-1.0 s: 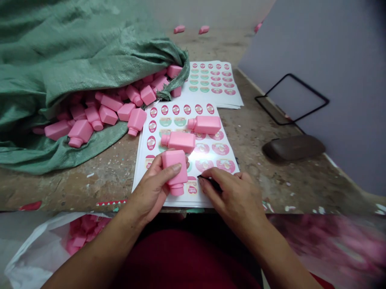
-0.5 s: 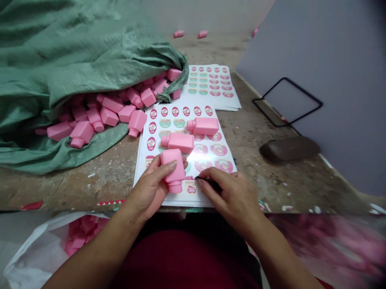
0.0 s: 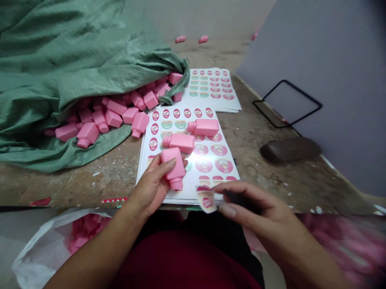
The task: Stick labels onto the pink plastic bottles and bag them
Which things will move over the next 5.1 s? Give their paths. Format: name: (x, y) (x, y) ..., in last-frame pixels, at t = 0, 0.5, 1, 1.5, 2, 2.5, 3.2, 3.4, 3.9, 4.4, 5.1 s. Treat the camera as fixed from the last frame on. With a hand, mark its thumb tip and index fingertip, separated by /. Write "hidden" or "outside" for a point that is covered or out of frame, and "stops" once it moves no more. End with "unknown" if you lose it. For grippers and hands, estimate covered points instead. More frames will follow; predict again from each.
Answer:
pink plastic bottle: (173, 167) (190, 185) (190, 184) (190, 191) (92, 240) hidden hidden hidden hidden hidden hidden
pink plastic bottle: (179, 143) (179, 143) (179, 143) (179, 143) (179, 143) (186, 142) (159, 154) (161, 156) (161, 157) stops
black pen-like tool: (236, 198) (224, 179) (216, 177) (224, 174) (226, 170) (200, 179) (194, 179) (194, 179) (195, 180) (194, 179) (219, 179)
pink and cream sticker label: (206, 200) (198, 185) (194, 184) (191, 187) hidden hidden hidden hidden hidden hidden hidden
pink and cream sticker label: hidden hidden hidden hidden (177, 184) (177, 184) (177, 184) (177, 184) (177, 184) (177, 184) (197, 181)
left hand: (176, 159)/(175, 153) (173, 159)/(186, 157) (174, 159)/(187, 158) (199, 184)/(189, 166) (91, 252)/(105, 206) (186, 152)/(194, 138) (159, 149)/(165, 145) (163, 151)/(166, 147) (164, 154)/(164, 145) (165, 155)/(164, 144) (171, 154)/(166, 147)
right hand: (211, 201)/(208, 191) (201, 178)/(214, 171) (199, 176)/(208, 173) (207, 170)/(208, 168) (209, 168)/(211, 167) (194, 176)/(192, 176) (191, 175)/(188, 179) (189, 175)/(189, 180) (191, 176)/(189, 179) (188, 176)/(188, 178) (199, 181)/(204, 176)

